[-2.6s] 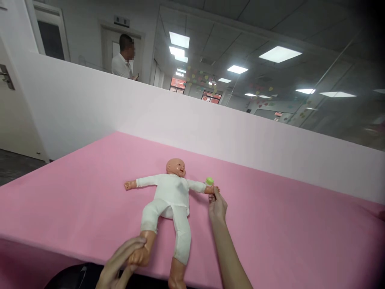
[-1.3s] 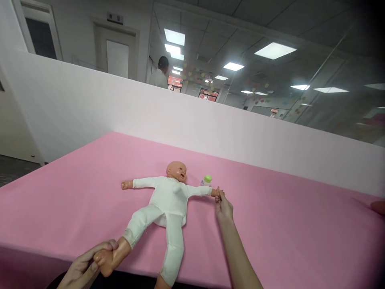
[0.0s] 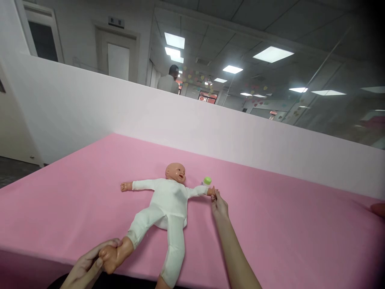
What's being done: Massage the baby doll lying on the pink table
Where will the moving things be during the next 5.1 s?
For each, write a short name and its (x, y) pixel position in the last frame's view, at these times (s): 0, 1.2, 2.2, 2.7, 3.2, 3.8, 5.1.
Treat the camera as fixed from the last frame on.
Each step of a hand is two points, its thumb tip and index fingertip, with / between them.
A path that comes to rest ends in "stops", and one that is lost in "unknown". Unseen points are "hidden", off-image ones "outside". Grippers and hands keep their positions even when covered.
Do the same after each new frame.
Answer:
right hand: (212, 187)/(215, 190) (211, 189)/(214, 194) (210, 190)/(212, 195) (194, 182)/(193, 186) (200, 182)/(200, 186) (204, 182)/(204, 185) (205, 184)/(206, 186)

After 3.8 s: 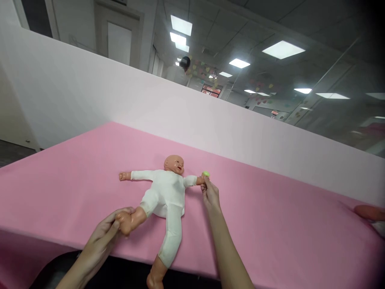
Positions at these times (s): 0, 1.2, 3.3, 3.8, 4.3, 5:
left hand: (122, 217)/(130, 212) (117, 225)/(126, 219) (131, 177)/(128, 173) (131, 175)/(126, 170) (152, 166)/(148, 160) (145, 161)/(144, 160)

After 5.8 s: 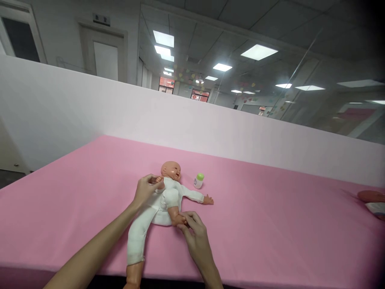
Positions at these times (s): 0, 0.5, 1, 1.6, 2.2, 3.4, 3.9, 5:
left hand: (163, 180)/(161, 179) (141, 173)/(138, 174) (130, 172)/(128, 174) (157, 179)/(154, 180) (124, 175)/(122, 178) (127, 175)/(124, 177) (165, 181)/(162, 183) (156, 177)/(153, 177)
right hand: (181, 221)/(176, 219) (197, 248)/(193, 241) (202, 256)/(198, 248) (180, 224)/(176, 217) (205, 266)/(201, 256) (201, 270)/(196, 260) (177, 214)/(173, 212) (191, 227)/(188, 221)

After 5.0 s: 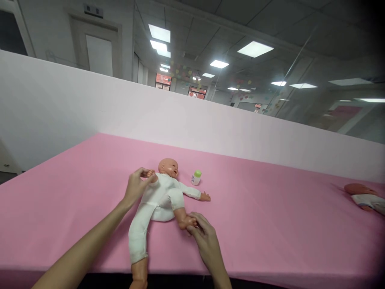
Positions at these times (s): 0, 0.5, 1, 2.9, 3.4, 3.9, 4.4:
left hand: (154, 175)/(151, 175) (145, 174)/(142, 174) (123, 174)/(121, 175) (143, 183)/(140, 180) (154, 182)/(151, 180) (153, 182)/(152, 179) (152, 171)/(149, 165)
right hand: (189, 223)/(187, 218) (189, 225)/(187, 218) (196, 262)/(194, 251) (189, 210)/(190, 201) (173, 187)/(174, 181) unknown

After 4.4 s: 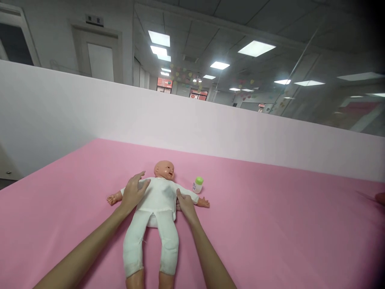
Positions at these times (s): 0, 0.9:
left hand: (148, 179)/(146, 171) (166, 175)/(159, 161)
right hand: (175, 188)/(175, 200) (171, 182)/(171, 184)

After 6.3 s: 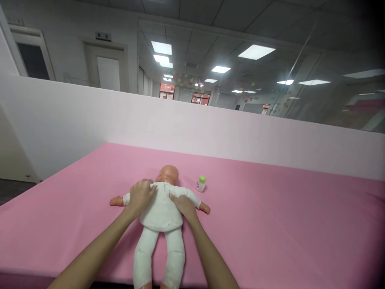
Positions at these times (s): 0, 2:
left hand: (155, 185)/(153, 187) (166, 186)/(155, 183)
right hand: (170, 194)/(174, 197) (168, 189)/(174, 175)

